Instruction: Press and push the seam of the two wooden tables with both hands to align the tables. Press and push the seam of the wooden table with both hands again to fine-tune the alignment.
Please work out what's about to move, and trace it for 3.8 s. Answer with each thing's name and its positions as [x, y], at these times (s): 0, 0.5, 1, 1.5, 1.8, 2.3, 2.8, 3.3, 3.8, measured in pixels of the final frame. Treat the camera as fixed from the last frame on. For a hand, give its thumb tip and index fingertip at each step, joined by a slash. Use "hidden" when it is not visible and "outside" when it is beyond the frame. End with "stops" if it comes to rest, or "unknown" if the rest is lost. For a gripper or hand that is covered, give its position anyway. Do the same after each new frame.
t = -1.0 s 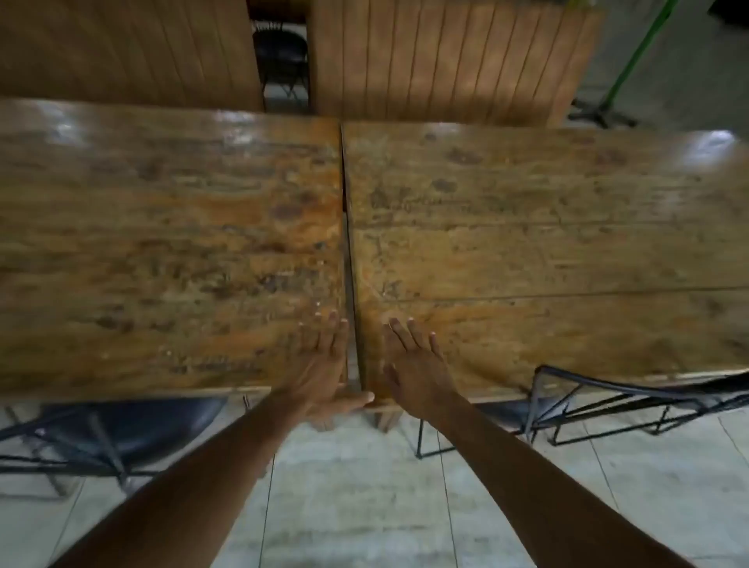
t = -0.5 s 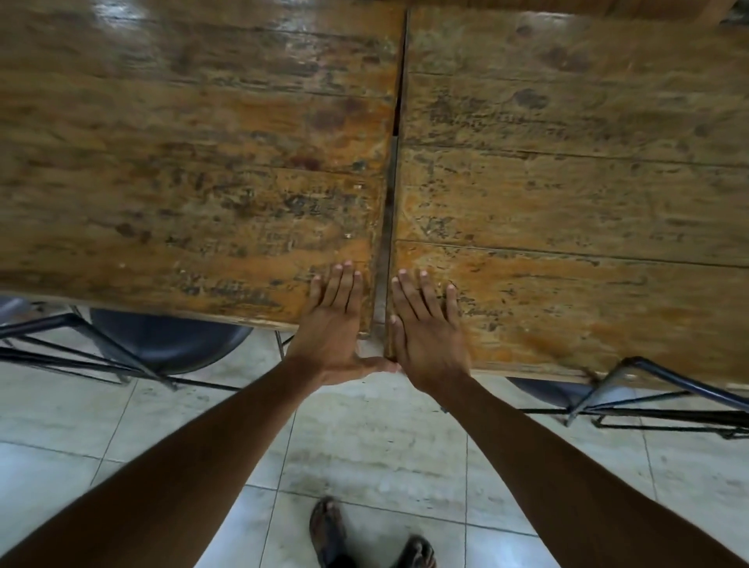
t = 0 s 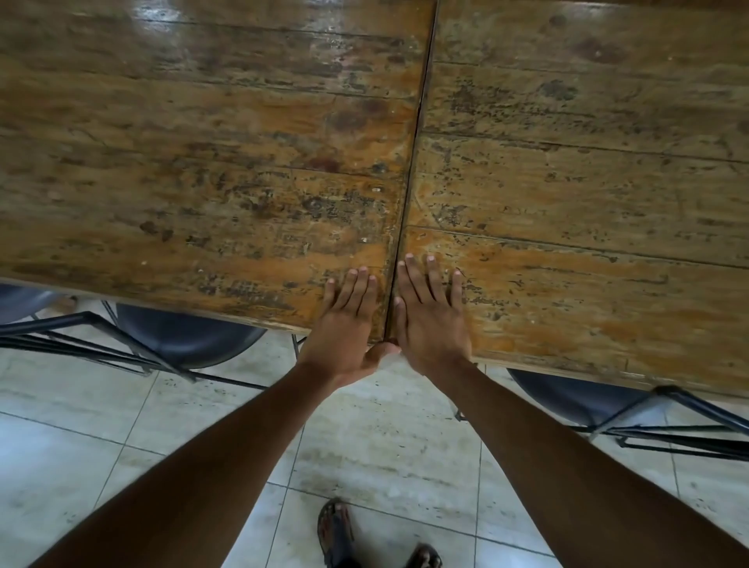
yellow-brown wooden plank table: [638, 193] [653, 188] [653, 188] hidden hidden hidden hidden hidden hidden
left hand: [399, 341]/[371, 277] [369, 343]/[352, 263] outside outside outside outside outside outside outside
right hand: [401, 298]/[407, 263] [376, 292]/[392, 247] outside outside outside outside outside outside outside

